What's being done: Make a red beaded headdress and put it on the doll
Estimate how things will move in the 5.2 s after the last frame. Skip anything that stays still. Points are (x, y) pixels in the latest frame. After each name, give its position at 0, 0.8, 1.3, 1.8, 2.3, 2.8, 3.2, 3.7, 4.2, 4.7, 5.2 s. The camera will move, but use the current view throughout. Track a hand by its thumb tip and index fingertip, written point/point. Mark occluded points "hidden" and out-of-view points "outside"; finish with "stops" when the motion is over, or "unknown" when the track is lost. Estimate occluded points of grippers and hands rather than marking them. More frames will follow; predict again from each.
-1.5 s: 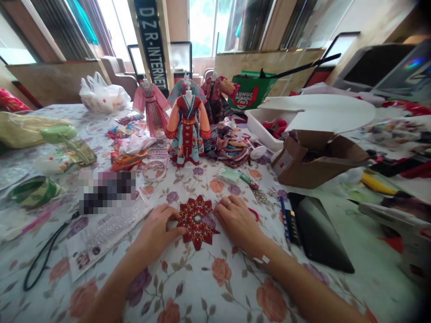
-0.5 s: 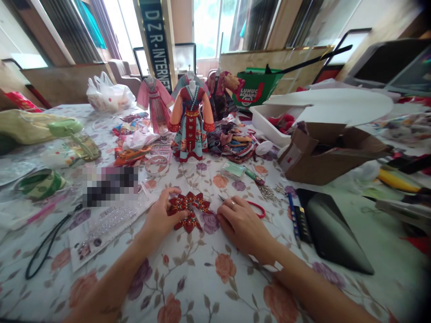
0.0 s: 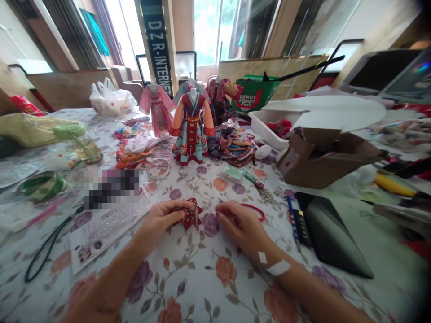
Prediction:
red beaded flower-shaped headdress: (190, 214) (209, 225) (204, 228) (204, 223) (208, 225) (208, 227) (208, 223) (208, 217) (209, 219) (210, 219) (211, 222)
left hand: (187, 211)/(192, 206) (209, 225)/(211, 212) (198, 229)/(207, 215) (203, 219)/(203, 203) (205, 233)/(208, 208) (206, 229)/(207, 209) (207, 223)/(205, 203) (206, 218)/(203, 200) (206, 216)/(202, 201) (206, 217)/(203, 202) (206, 217)/(208, 214)
right hand: (220, 214)/(216, 212) (225, 226)/(211, 202) (213, 227)/(209, 212) (214, 230)/(210, 213) (218, 229)/(213, 212) (217, 228)/(212, 210) (215, 224)/(213, 207) (216, 218)/(216, 203) stops

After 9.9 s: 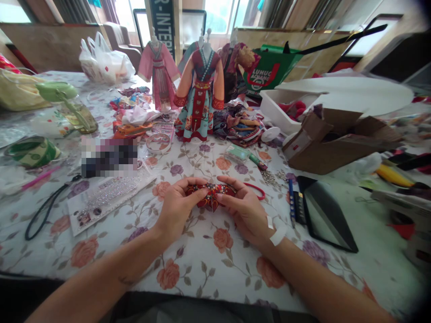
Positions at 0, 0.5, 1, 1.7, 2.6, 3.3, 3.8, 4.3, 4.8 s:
left hand: (210, 188)/(206, 182) (208, 188)/(206, 183) (207, 187)/(209, 184) (213, 202)/(215, 179) (211, 204)/(215, 179) (211, 204)/(214, 178) (212, 204)/(215, 178) stops

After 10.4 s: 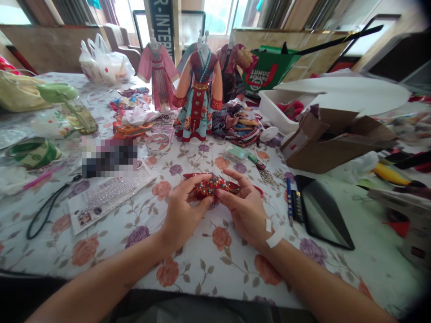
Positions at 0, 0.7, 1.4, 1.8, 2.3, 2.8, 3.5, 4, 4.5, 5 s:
red beaded flower-shaped headdress: (213, 188) (213, 188) (213, 190) (213, 190) (212, 190) (212, 190) (211, 190) (211, 189) (212, 198) (216, 196)
right hand: (218, 190)/(225, 170) (220, 188)/(226, 170) (218, 190)/(224, 171) (219, 190)/(224, 171) (216, 193)/(225, 170) (216, 192)/(226, 170) (215, 192)/(226, 169) (216, 195)/(227, 169) (228, 187)/(216, 177) (224, 197)/(220, 172)

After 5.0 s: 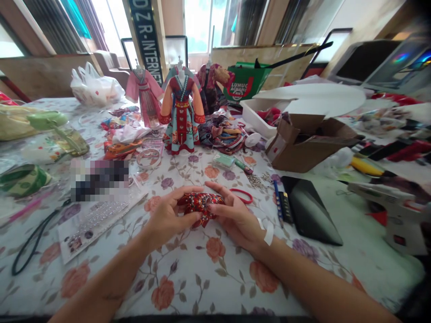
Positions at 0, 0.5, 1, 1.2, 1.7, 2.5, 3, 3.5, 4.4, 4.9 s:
left hand: (201, 213)/(202, 190) (200, 210)/(200, 189) (203, 211)/(202, 191) (203, 212)/(201, 191) (201, 209)/(195, 188) (205, 215)/(198, 189) (205, 213)/(196, 190) (204, 215)/(197, 189) (195, 199)/(193, 189) (196, 202)/(198, 181)
right hand: (210, 207)/(207, 182) (210, 207)/(209, 182) (209, 207)/(209, 182) (208, 207)/(208, 182) (207, 204)/(210, 182) (206, 203)/(210, 183) (206, 204)/(208, 184) (209, 199)/(211, 182) (215, 190)/(212, 183) (211, 202)/(206, 184)

